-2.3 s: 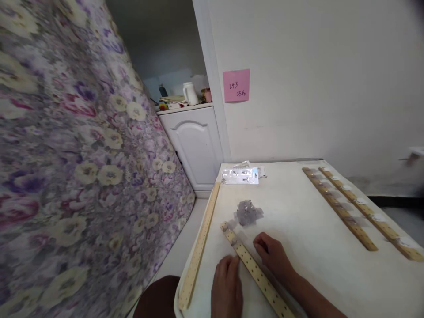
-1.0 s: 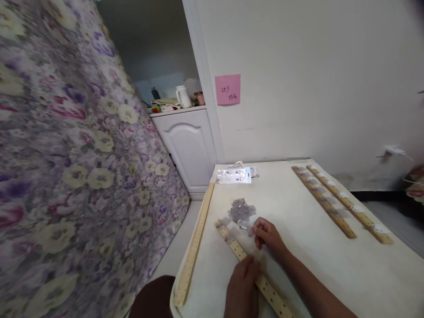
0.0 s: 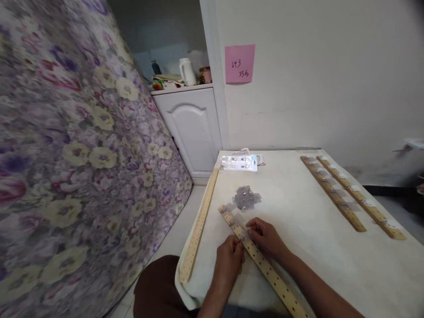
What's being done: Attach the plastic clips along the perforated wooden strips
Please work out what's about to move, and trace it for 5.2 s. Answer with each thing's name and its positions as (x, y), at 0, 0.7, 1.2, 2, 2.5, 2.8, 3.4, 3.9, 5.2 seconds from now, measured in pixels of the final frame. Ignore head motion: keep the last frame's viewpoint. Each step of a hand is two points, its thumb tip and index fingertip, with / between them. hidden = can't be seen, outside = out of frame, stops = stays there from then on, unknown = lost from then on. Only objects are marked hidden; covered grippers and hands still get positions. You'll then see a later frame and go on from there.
left hand: (241, 243)/(241, 250) (242, 243)/(241, 249) (242, 242)/(242, 250) (241, 244)/(243, 250) (244, 263)/(249, 245) stops
right hand: (251, 232)/(248, 229) (251, 230)/(246, 226) (251, 231)/(247, 226) (252, 231)/(248, 227) (252, 231)/(248, 227) (252, 230)/(248, 227) (247, 232)/(247, 227) (248, 231)/(247, 225) (259, 198)/(258, 194)

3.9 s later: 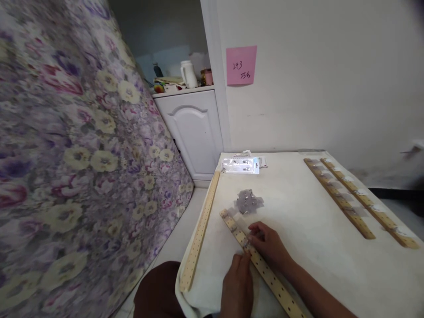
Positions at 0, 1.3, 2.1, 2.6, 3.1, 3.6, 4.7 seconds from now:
clear plastic clip: hidden (260, 199) (280, 252) (269, 264) stops
left hand: (246, 270)/(252, 252) (245, 270)/(251, 255) (251, 277)/(260, 264) (250, 285)/(259, 269) stops
right hand: (251, 238)/(250, 231) (262, 203)/(261, 198) (273, 237)/(272, 236) (268, 256)/(267, 252) stops

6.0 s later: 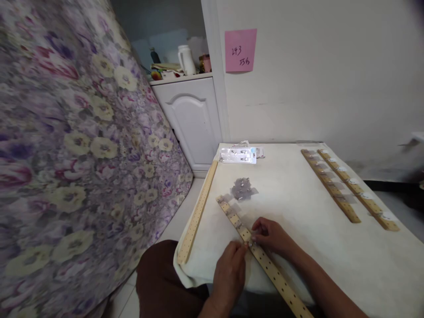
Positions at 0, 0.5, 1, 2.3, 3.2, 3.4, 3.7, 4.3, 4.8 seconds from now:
perforated wooden strip: (260, 254) (260, 254) (260, 254) (245, 240) (232, 239) (241, 238) stops
clear plastic clip: (253, 240) (254, 239) (238, 220) stops
clear plastic clip: hidden hidden hidden hidden hidden hidden (251, 190) (255, 193) (251, 236)
left hand: (241, 257)/(251, 245) (239, 261)/(251, 247) (237, 255)/(244, 255) (234, 258)/(240, 260) stops
right hand: (255, 239)/(255, 232) (255, 236)/(255, 231) (286, 273)/(290, 273) (274, 281)/(273, 274) (257, 264)/(260, 259) (261, 241)/(262, 243) (254, 194)/(252, 186) (262, 194)/(265, 196) (252, 231)/(252, 228)

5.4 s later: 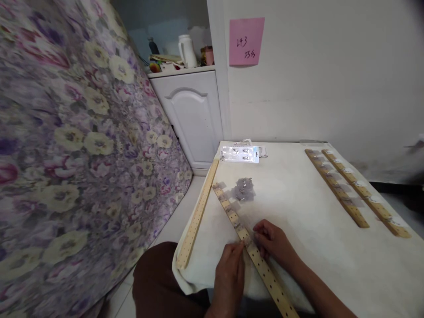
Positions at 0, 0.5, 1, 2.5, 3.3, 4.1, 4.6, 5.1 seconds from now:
clear plastic clip: hidden hidden hidden hidden hidden (253, 193) (269, 206) (269, 255)
left hand: (241, 257)/(247, 243) (242, 257)/(248, 243) (242, 257)/(249, 245) (242, 255)/(249, 246) (240, 256)/(246, 247) (241, 255)/(247, 247) (242, 257)/(248, 248) (246, 281)/(256, 271)
right hand: (256, 236)/(256, 234) (256, 235)/(256, 233) (256, 236)/(255, 234) (252, 238)/(254, 231) (264, 221)/(263, 221) (257, 194)/(258, 197) (276, 202)/(273, 201) (272, 252)/(271, 247)

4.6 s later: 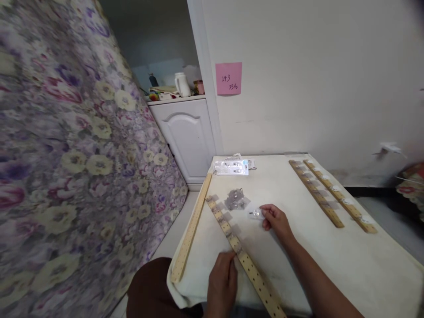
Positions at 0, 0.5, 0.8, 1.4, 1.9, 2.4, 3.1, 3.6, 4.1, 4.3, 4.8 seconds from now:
clear plastic clip: (257, 214) (257, 259) (256, 267) stops
left hand: (234, 263)/(239, 255) (237, 286)/(246, 275) (237, 294)/(247, 275) (239, 295)/(249, 273) (240, 294)/(250, 273) (239, 295)/(250, 274) (240, 294)/(250, 275) (240, 293)/(250, 275) (237, 297)/(248, 282) (241, 293)/(248, 286) unknown
right hand: (262, 210)/(261, 209) (260, 257)/(260, 253) (260, 264)/(258, 261) (261, 264)/(259, 262) (260, 263)/(258, 261) (260, 263)/(258, 262) (257, 266)/(257, 262) (256, 266)/(257, 260) (264, 242)/(264, 242) (257, 219)/(257, 221) (247, 201)/(247, 198)

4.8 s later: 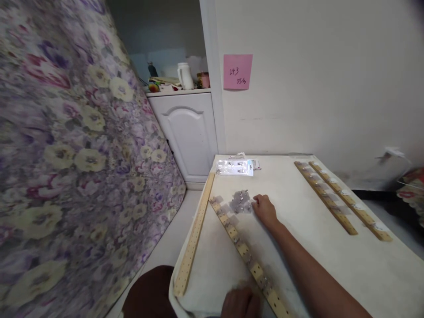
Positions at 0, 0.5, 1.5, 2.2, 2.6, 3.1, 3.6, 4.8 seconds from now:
clear plastic clip: (251, 204) (262, 213) (294, 305) (291, 309) stops
right hand: (254, 203)/(253, 200) (267, 208)/(266, 207) (295, 300)/(292, 293) (295, 301)/(292, 295) (295, 302)/(292, 297) (294, 305)/(293, 299) (292, 305)/(289, 296) (292, 303)/(289, 294)

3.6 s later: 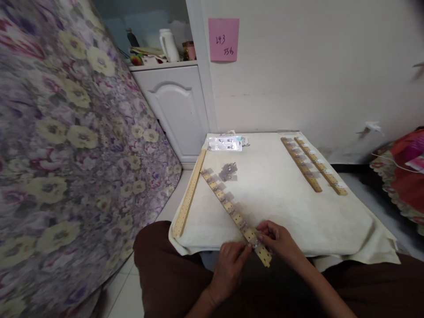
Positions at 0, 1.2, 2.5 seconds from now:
right hand: (258, 236)/(258, 233) (259, 236)/(258, 232) (266, 256)/(262, 258)

